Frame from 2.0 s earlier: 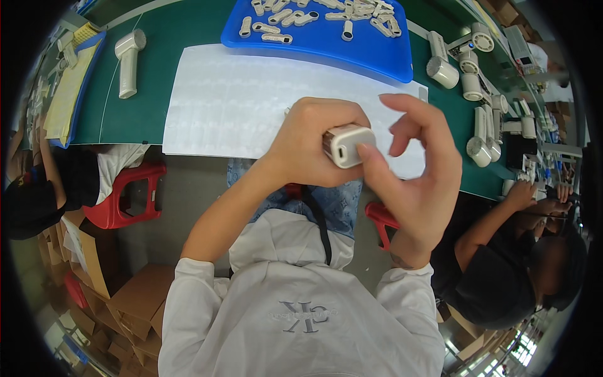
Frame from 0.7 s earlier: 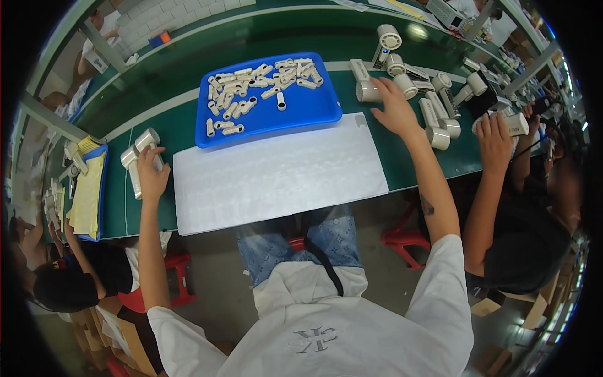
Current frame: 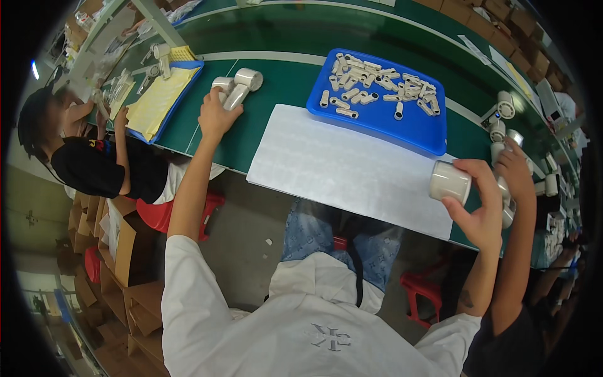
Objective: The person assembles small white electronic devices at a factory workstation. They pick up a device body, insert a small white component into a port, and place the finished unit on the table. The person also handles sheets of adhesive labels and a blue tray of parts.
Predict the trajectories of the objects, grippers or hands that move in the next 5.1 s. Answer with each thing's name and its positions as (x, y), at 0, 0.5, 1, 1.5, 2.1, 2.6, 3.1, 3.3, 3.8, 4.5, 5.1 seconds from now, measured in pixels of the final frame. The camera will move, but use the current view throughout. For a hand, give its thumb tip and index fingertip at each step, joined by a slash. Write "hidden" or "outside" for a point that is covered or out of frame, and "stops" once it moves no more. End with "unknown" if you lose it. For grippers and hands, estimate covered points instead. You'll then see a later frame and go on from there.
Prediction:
white handheld fan: (241, 88) (213, 91) stops
white handheld fan: (220, 90) (193, 99) stops
white handheld fan: (455, 184) (405, 182) (398, 183) (374, 166) (383, 165) (380, 166) (376, 188) (376, 186) (368, 162) (345, 152) (342, 157)
small white plastic insert: (399, 110) (399, 110) (395, 112) (383, 163) (389, 164) (386, 166) hidden hidden hidden (336, 156) (338, 169)
left hand: (239, 106)/(221, 89) (259, 99)/(248, 74) (381, 198)/(393, 169) (364, 175)/(372, 155) (375, 173)/(380, 157) (373, 177)/(381, 161) (370, 195)/(371, 180) (372, 190)/(373, 178) (361, 180)/(357, 147) (342, 164)/(336, 133) (359, 172)/(349, 142)
right hand: (449, 198)/(459, 165) (373, 188)/(382, 161) (403, 115)/(397, 107) (392, 172)/(388, 162) (397, 172)/(396, 163) (394, 173)/(393, 164) (383, 199)/(386, 171) (382, 196)/(384, 170) (458, 171)/(455, 160) (457, 164)/(459, 161) (457, 176)/(460, 173)

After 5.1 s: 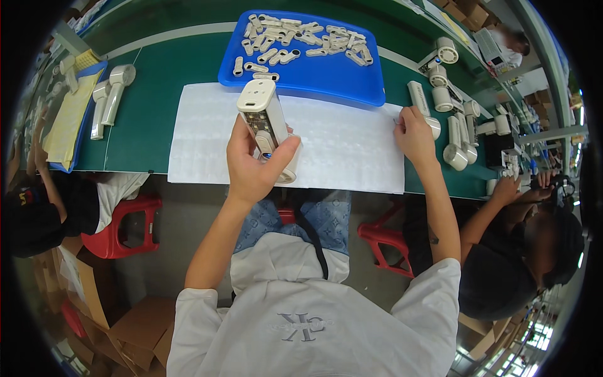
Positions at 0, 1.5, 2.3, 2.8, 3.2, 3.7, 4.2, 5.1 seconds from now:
white handheld fan: (267, 129) (324, 159) (326, 158) (326, 159) (326, 158) (326, 157) (327, 157) (291, 32)
small gray adhesive label: hidden (335, 167) (336, 166) (335, 166) (333, 165) (333, 162) (333, 161) (231, 71)
left hand: (290, 142)/(273, 109) (345, 172)/(340, 154) (346, 171)/(343, 152) (346, 170)/(343, 152) (346, 170)/(343, 152) (345, 169)/(343, 150) (343, 168)/(343, 149) (248, 106)/(242, 63)
right hand: (400, 125)/(403, 122) (338, 171)/(349, 125) (341, 170)/(352, 123) (341, 170)/(350, 124) (339, 168)/(348, 124) (338, 165)/(348, 122) (337, 164)/(346, 122) (369, 156)/(367, 141)

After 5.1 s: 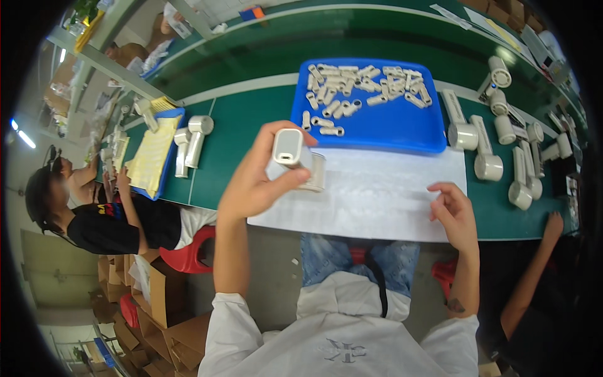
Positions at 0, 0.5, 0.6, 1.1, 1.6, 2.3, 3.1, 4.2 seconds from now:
white handheld fan: (297, 160) (279, 37) (292, 28) (297, 47) (292, 43) (264, 78) stops
blank white backing sheet: (363, 193) (363, 193) (363, 193) (363, 193) (363, 193) (363, 193) (354, 193) (350, 128)
left hand: (308, 172)/(299, 132) (271, 57)/(280, 40) (278, 53)/(293, 40) (294, 79)/(295, 58) (289, 73)/(279, 59) (280, 238)/(280, 189) (274, 218)/(278, 208) (295, 77)/(290, 70)
right hand: (429, 204)/(428, 189) (428, 214)/(427, 205) (429, 214)/(428, 205) (433, 212)/(431, 207) (439, 204)/(437, 203) (430, 246)/(449, 204) (431, 242)/(432, 218) (436, 180)/(441, 180)

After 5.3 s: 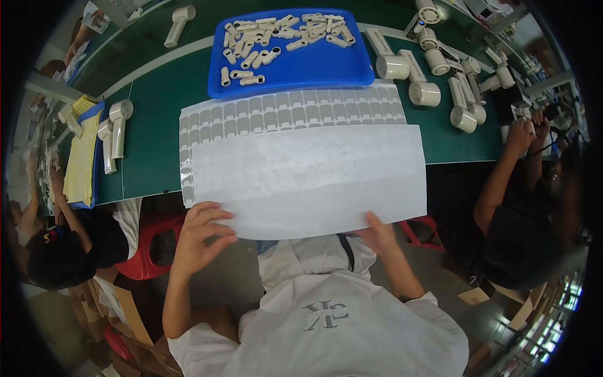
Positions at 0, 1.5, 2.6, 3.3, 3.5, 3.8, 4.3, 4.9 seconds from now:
blank white backing sheet: (309, 181) (321, 220) (355, 175) (317, 193) (315, 190) (315, 192) (407, 159) (413, 165)
stack of gray label sheets: (294, 115) (288, 110) (288, 118) (292, 130) (296, 134) (299, 142) (301, 140) (305, 149)
left hand: (233, 241)/(228, 233) (261, 138)/(273, 148) (257, 136)/(271, 151) (287, 152)/(298, 161) (284, 154)/(295, 157) (274, 165)/(287, 164) (276, 169)/(294, 166) (287, 177)/(301, 182)
right hand: (368, 210)/(362, 196) (345, 245)/(327, 236) (368, 195)/(354, 190) (340, 205)/(324, 208) (336, 199)/(320, 204) (337, 189)/(321, 189) (361, 188)/(346, 186) (358, 186)/(348, 181)

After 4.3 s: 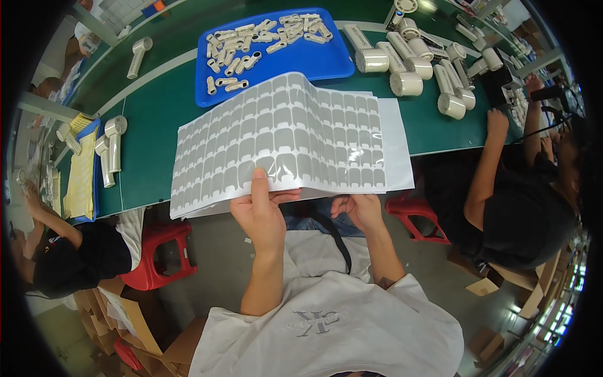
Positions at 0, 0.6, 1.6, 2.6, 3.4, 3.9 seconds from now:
blank white backing sheet: (397, 151) (403, 157) (292, 187) hidden hidden hidden
left hand: (256, 170)/(275, 167) (272, 178)/(287, 182) (217, 187)/(234, 207) (210, 205)/(177, 163) (190, 189)/(167, 153) (232, 110)/(215, 94)
right hand: (350, 184)/(335, 183) (347, 182)/(337, 178) (357, 158)/(345, 183) (378, 180)/(388, 135) (376, 148)/(380, 114) (322, 93)/(314, 78)

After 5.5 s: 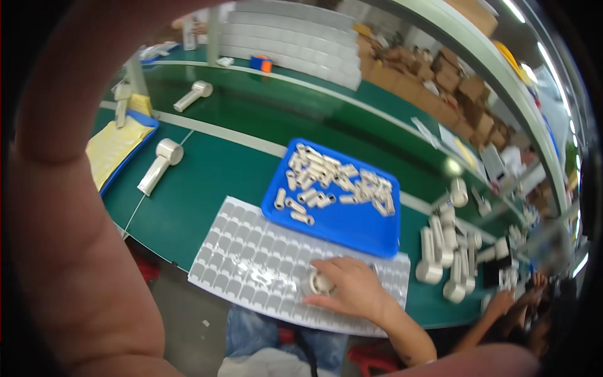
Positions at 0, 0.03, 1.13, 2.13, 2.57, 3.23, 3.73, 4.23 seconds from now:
white handheld fan: (337, 281) (342, 273) (337, 270) (326, 274) (333, 289) (333, 291) (335, 290) (310, 256)
small white plastic insert: (302, 218) (302, 218) (371, 261) (336, 273) hidden hidden hidden (305, 268)
left hand: (296, 326)/(159, 69) (293, 307)/(173, 70) (324, 283)/(337, 263) (319, 279)/(329, 263) (318, 293)/(325, 281) (327, 297)/(330, 286) (328, 297)/(335, 279) (310, 279)/(297, 238)
right hand: (313, 292)/(317, 264) (316, 281)/(320, 256) (365, 267)/(367, 250) (339, 283)/(337, 269) (334, 300)/(338, 272) (335, 302)/(339, 273) (338, 301)/(341, 276) (345, 311)/(354, 290)

